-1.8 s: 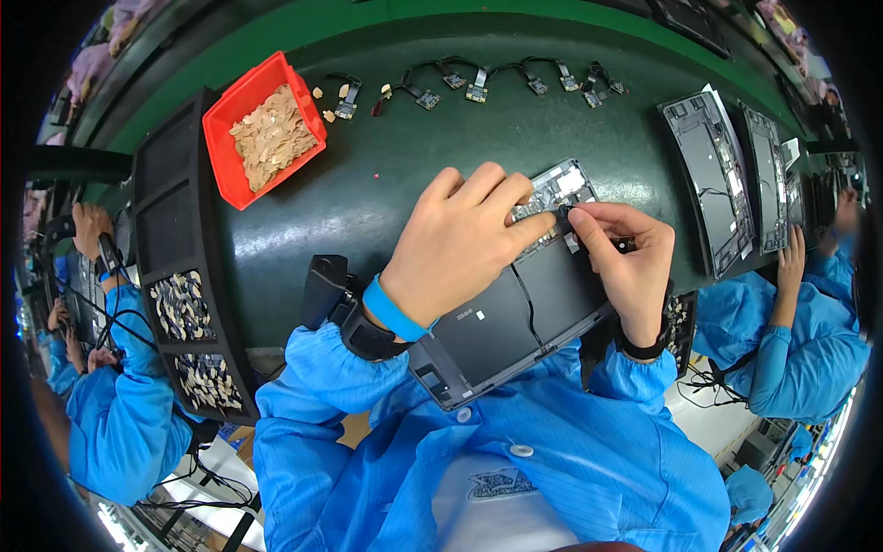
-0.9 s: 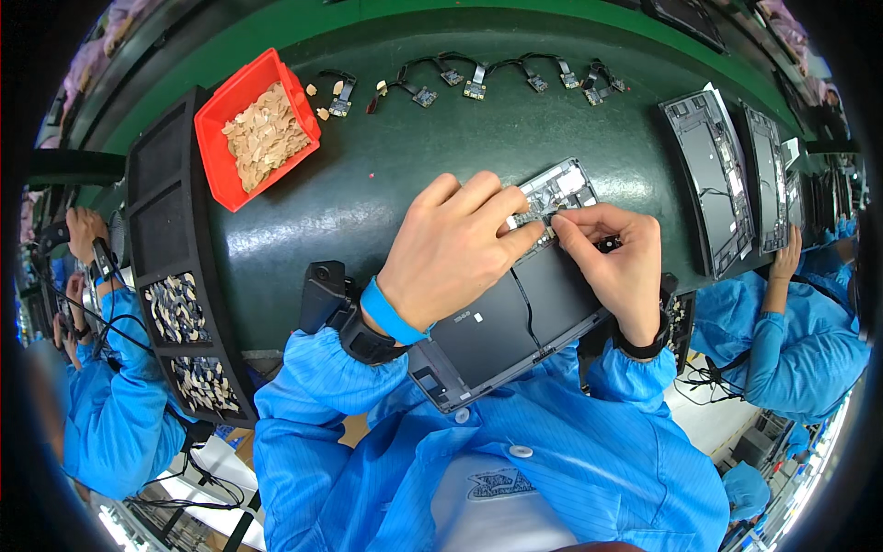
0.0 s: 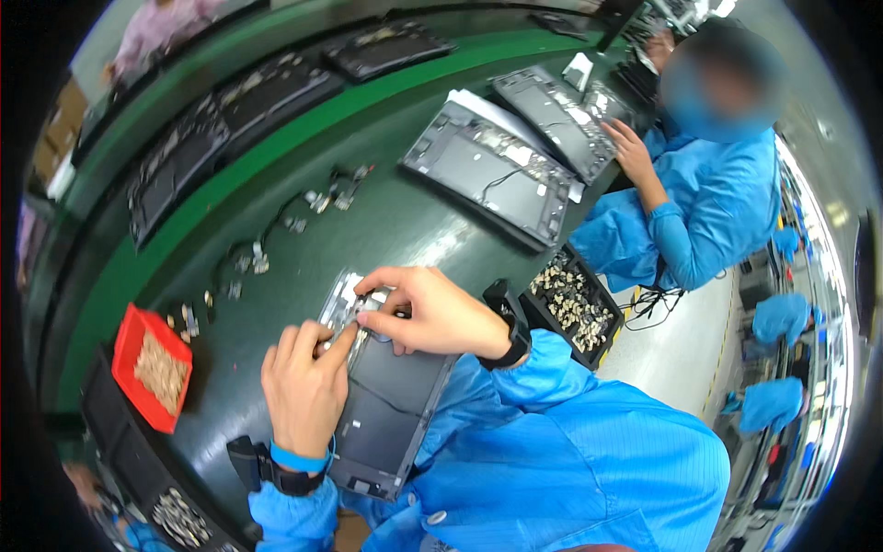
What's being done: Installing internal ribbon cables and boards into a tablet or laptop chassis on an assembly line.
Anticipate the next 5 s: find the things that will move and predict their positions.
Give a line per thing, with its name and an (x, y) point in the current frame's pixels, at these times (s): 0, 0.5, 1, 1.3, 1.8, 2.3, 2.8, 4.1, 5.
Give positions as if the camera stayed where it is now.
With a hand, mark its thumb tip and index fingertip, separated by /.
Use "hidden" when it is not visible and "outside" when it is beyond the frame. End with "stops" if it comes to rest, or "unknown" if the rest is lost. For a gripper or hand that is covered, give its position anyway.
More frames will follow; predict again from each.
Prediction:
open dark tablet chassis: (386, 386) (392, 366) (379, 377) (377, 377) (377, 375) (371, 363) (398, 357) (502, 55) (518, 10)
open dark tablet chassis: (175, 166) (175, 166) (175, 166) (175, 166) (175, 166) (175, 166) (175, 166) (175, 166) (89, 238)
short black ribbon cable: (359, 316) (424, 294) hidden hidden hidden hidden hidden hidden hidden
left hand: (339, 354)/(352, 331) (416, 314)/(408, 295) (413, 322)/(410, 310) (415, 322)/(414, 308) (443, 331)/(409, 300) (464, 388)/(425, 324) (234, 484)/(148, 426) (349, 390)/(344, 378) (360, 377)/(353, 362)
right hand: (367, 318)/(368, 316) (416, 267)/(398, 258) (441, 249)/(428, 242) (441, 253)/(427, 246) (429, 275)/(421, 275) (426, 293)/(427, 293) (446, 284)/(440, 283) (551, 46)/(544, 51) (156, 169)/(178, 170)

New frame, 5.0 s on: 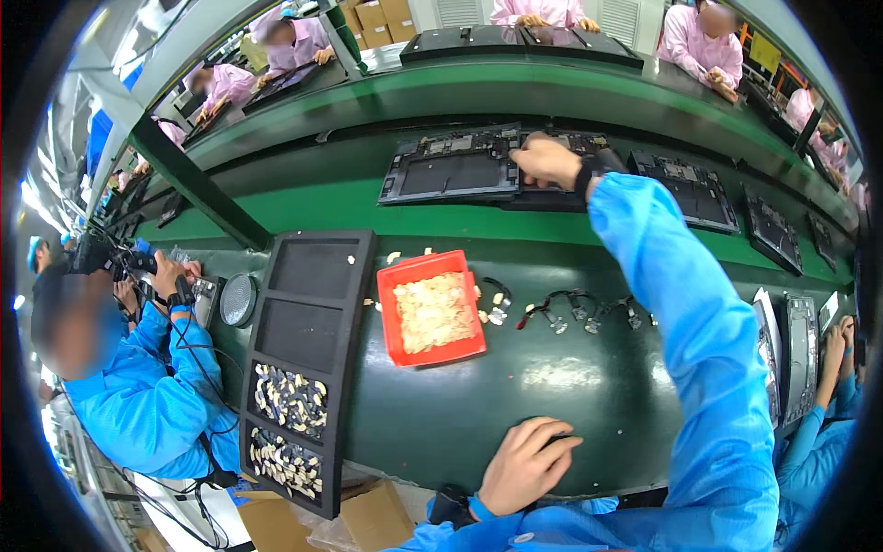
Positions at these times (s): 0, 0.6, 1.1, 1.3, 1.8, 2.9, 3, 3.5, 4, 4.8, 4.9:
open dark tablet chassis: (453, 166) (560, 156) (535, 137) (561, 132) (587, 392) (552, 428) stops
short black ribbon cable: hidden hidden hidden hidden hidden (520, 354) (528, 370) (526, 403) (535, 367) (517, 346) (536, 331)
left hand: (566, 452)/(576, 440) (581, 482)/(592, 465) (570, 475)/(578, 464) (468, 490)/(463, 478) (312, 361)/(302, 360) (518, 369)/(517, 348) (519, 378)/(520, 356) (477, 364)/(483, 358) (527, 389)/(536, 368) (416, 295)/(417, 287) (444, 317)/(442, 309)
right hand: (511, 155)/(526, 171) (599, 159)/(619, 163) (581, 129)/(582, 133) (626, 110)/(620, 116) (686, 412)/(688, 384) (536, 380)/(529, 365) (540, 381)/(529, 366) (545, 399)/(531, 392) (537, 379)/(526, 372) (538, 382)/(527, 355) (555, 369)/(548, 341)

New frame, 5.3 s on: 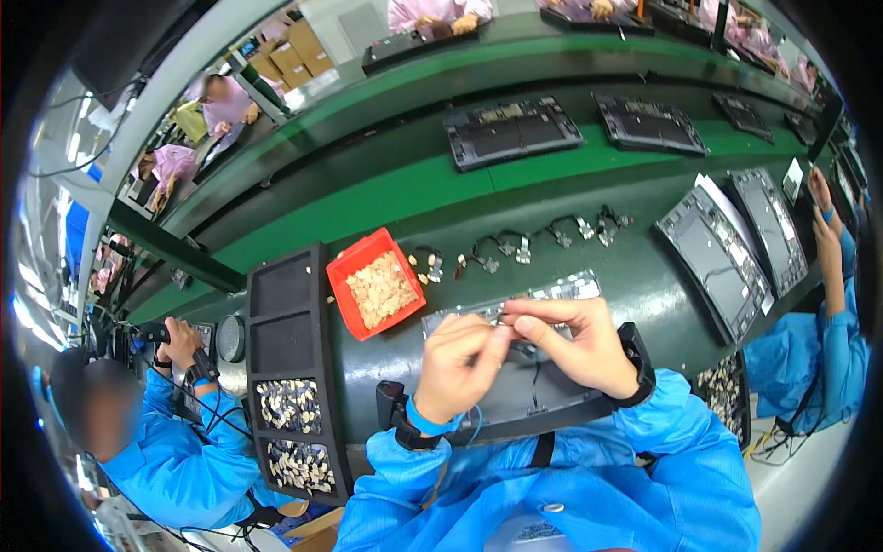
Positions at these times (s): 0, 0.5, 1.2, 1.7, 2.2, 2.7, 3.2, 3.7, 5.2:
open dark tablet chassis: (521, 356) (533, 355) (544, 390) (542, 391) (544, 390) (544, 390) (544, 391) (542, 391) (540, 366)
short black ribbon cable: (502, 317) (615, 356) (583, 335) (571, 338) (570, 339) (570, 339) (568, 339) (584, 343) hidden
left hand: (505, 331)/(502, 347) (516, 338)/(498, 284) (551, 367)/(564, 336) (550, 367)/(557, 344) (550, 367)/(557, 344) (551, 368)/(558, 345) (551, 366)/(558, 343) (554, 368)/(559, 342) (614, 406)/(600, 345)
right hand: (519, 327)/(507, 308) (623, 340)/(618, 330) (590, 331)/(590, 331) (579, 333)/(579, 333) (578, 334)/(579, 335) (577, 335)/(578, 334) (576, 334)/(576, 335) (597, 324)/(596, 313) (616, 323)/(615, 321)

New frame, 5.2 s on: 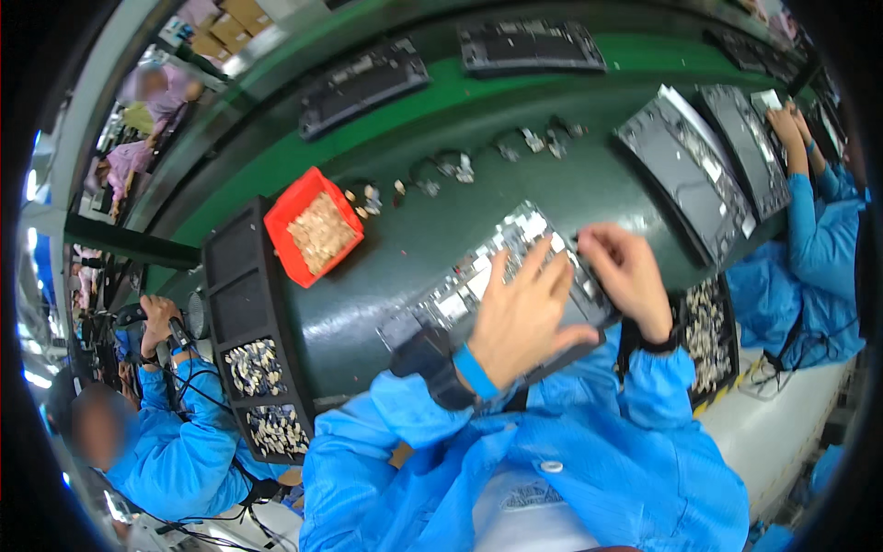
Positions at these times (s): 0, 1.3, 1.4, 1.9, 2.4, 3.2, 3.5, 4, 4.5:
open dark tablet chassis: (504, 297) (601, 222) (648, 103) (651, 47) (547, 30) stops
open dark tablet chassis: (363, 87) (363, 87) (363, 87) (363, 87) (363, 87) (294, 84) (540, 201) (483, 302) (467, 308)
short black ribbon cable: hidden hidden hidden hidden hidden hidden hidden (258, 364) (232, 349)
left hand: (588, 337)/(567, 270) (522, 391)/(511, 315) (448, 348)/(429, 309) (440, 353)/(441, 345) (444, 346)/(444, 340) (458, 354)/(454, 348) (362, 408)/(356, 403) (266, 357)/(258, 356) (231, 358)/(223, 352)
right hand: (584, 246)/(583, 244) (682, 166)/(679, 149) (720, 88)/(706, 84) (698, 39)/(694, 44) (400, 60)/(428, 69) (462, 27)/(435, 6) (686, 210)/(677, 182) (590, 298)/(585, 267) (599, 303)/(593, 289)

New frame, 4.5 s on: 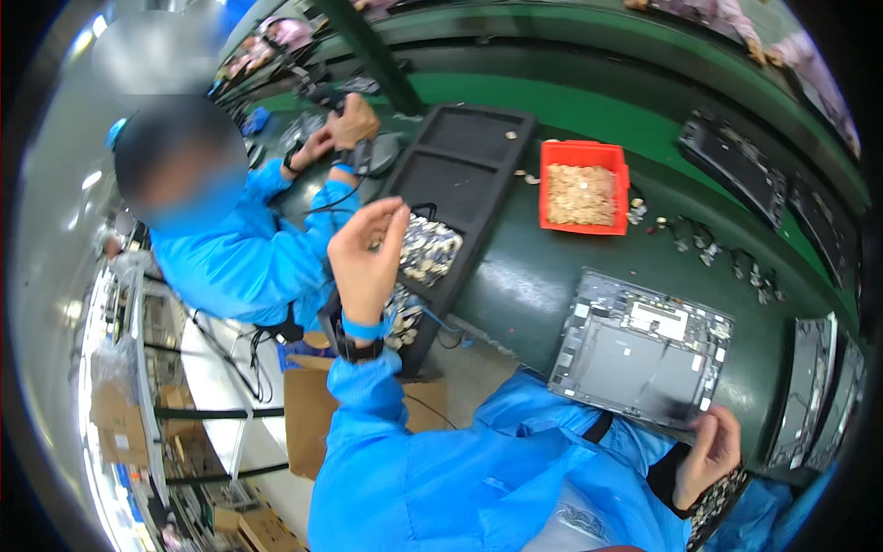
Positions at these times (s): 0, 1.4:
short black ribbon cable: (421, 210) (646, 353)
left hand: (413, 217)/(408, 204) (635, 355)/(638, 346)
right hand: (708, 421)/(713, 407) (645, 382)/(648, 359)

